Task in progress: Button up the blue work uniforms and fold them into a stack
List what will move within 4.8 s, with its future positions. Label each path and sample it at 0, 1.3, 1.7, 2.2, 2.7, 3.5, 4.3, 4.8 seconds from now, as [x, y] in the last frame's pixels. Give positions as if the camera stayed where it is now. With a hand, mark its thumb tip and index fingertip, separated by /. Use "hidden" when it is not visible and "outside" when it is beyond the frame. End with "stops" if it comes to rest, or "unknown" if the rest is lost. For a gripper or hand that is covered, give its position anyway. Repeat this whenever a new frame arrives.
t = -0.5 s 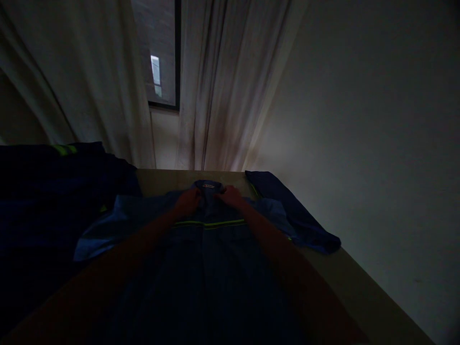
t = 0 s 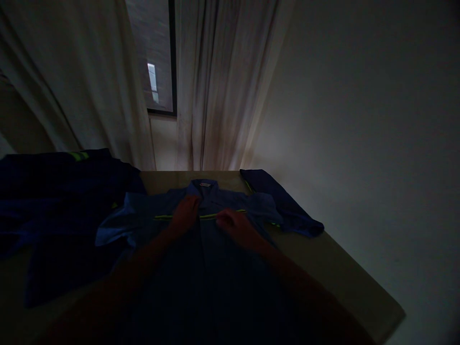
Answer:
blue short-sleeved work shirt with yellow chest stripe: [201, 265] [210, 278] [208, 271] [204, 274] stops
left hand: [199, 206]/[203, 206] [209, 241]/[212, 236] [209, 236]/[211, 236] [207, 236]/[212, 236] [209, 240]/[213, 234] [207, 238]/[211, 233] [210, 235]/[212, 231] [208, 239]/[212, 233]
right hand: [219, 222]/[216, 221] [216, 250]/[223, 243] [218, 230]/[217, 230] [213, 236]/[213, 232] [214, 235]/[214, 232] [214, 236]/[212, 234] stops

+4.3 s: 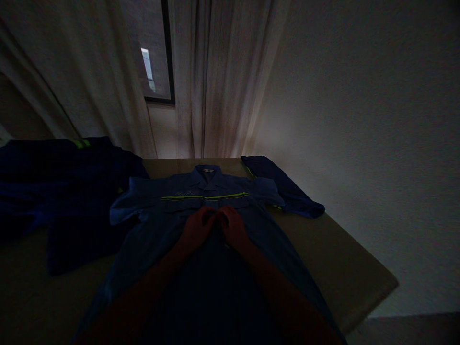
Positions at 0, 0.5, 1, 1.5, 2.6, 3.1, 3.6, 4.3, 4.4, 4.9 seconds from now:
blue short-sleeved work shirt with yellow chest stripe: [209, 251] [210, 251] [209, 251] [209, 251] [212, 253] [214, 252] [213, 253] [214, 259] [215, 261] [216, 264]
left hand: [214, 216]/[215, 212] [212, 220]/[216, 215] [212, 220]/[213, 219] [214, 217]/[215, 219] [220, 245]/[222, 247] [220, 248]/[222, 251] [220, 246]/[223, 248] [221, 249]/[230, 238] [221, 249]/[229, 237] [219, 246]/[221, 245]
right hand: [218, 214]/[215, 217] [217, 215]/[215, 217] [217, 217]/[215, 216] [222, 214]/[215, 214] [234, 237]/[236, 241] [229, 243]/[230, 245] [227, 244]/[227, 244] [228, 243]/[225, 244] [227, 242]/[224, 245] [226, 238]/[225, 244]

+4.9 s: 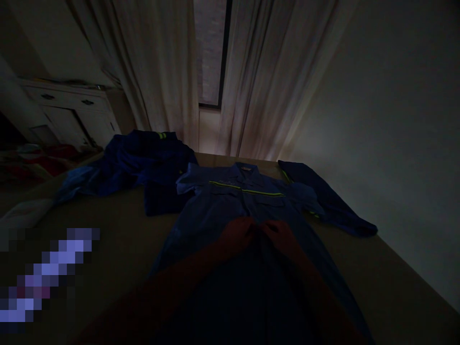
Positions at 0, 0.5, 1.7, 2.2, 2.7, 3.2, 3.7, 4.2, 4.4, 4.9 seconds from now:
right hand: [260, 226]/[257, 232] [257, 232]/[255, 230] [260, 233]/[254, 229] [260, 233]/[256, 229] [259, 233]/[255, 231] [261, 224]/[259, 224] [260, 235]/[258, 233] [260, 236]/[257, 234] [259, 236]/[257, 235] [259, 228]/[258, 228]

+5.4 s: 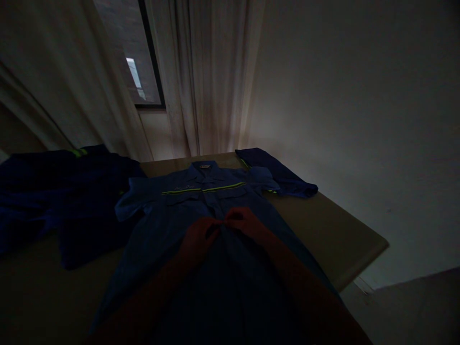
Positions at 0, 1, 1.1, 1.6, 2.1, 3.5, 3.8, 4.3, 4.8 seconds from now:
left hand: [217, 229]/[221, 225] [217, 229]/[220, 227] [215, 229]/[219, 228] [217, 232]/[219, 234] [222, 230]/[221, 232] [230, 272]/[234, 267] [228, 270]/[231, 270] [226, 275]/[236, 272] [225, 276]/[236, 274]
right hand: [223, 224]/[225, 224] [225, 227]/[224, 224] [225, 227]/[223, 225] [225, 227]/[224, 226] [224, 228]/[221, 228] [246, 261]/[242, 258] [239, 271]/[238, 271] [237, 271]/[236, 279] [236, 273]/[235, 271]

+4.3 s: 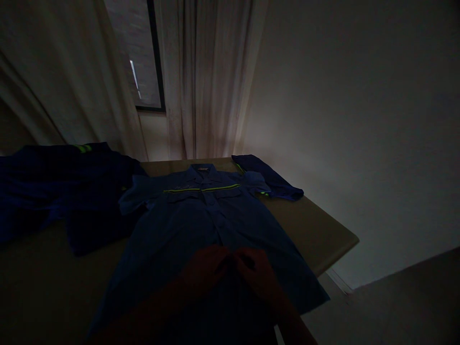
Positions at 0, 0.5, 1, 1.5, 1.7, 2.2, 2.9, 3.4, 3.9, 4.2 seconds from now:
left hand: [223, 263]/[231, 260] [222, 264]/[231, 262] [222, 260]/[230, 260] [221, 264]/[224, 265] [223, 263]/[223, 265] [225, 264]/[225, 267] [228, 256]/[229, 260] [229, 254]/[231, 252] [225, 258]/[227, 257] [222, 260]/[223, 259]
right hand: [233, 257]/[231, 265] [232, 260]/[230, 259] [232, 263]/[230, 260] [231, 265]/[229, 263] [232, 264]/[228, 264] [235, 265]/[231, 264] [235, 255]/[230, 257] stops

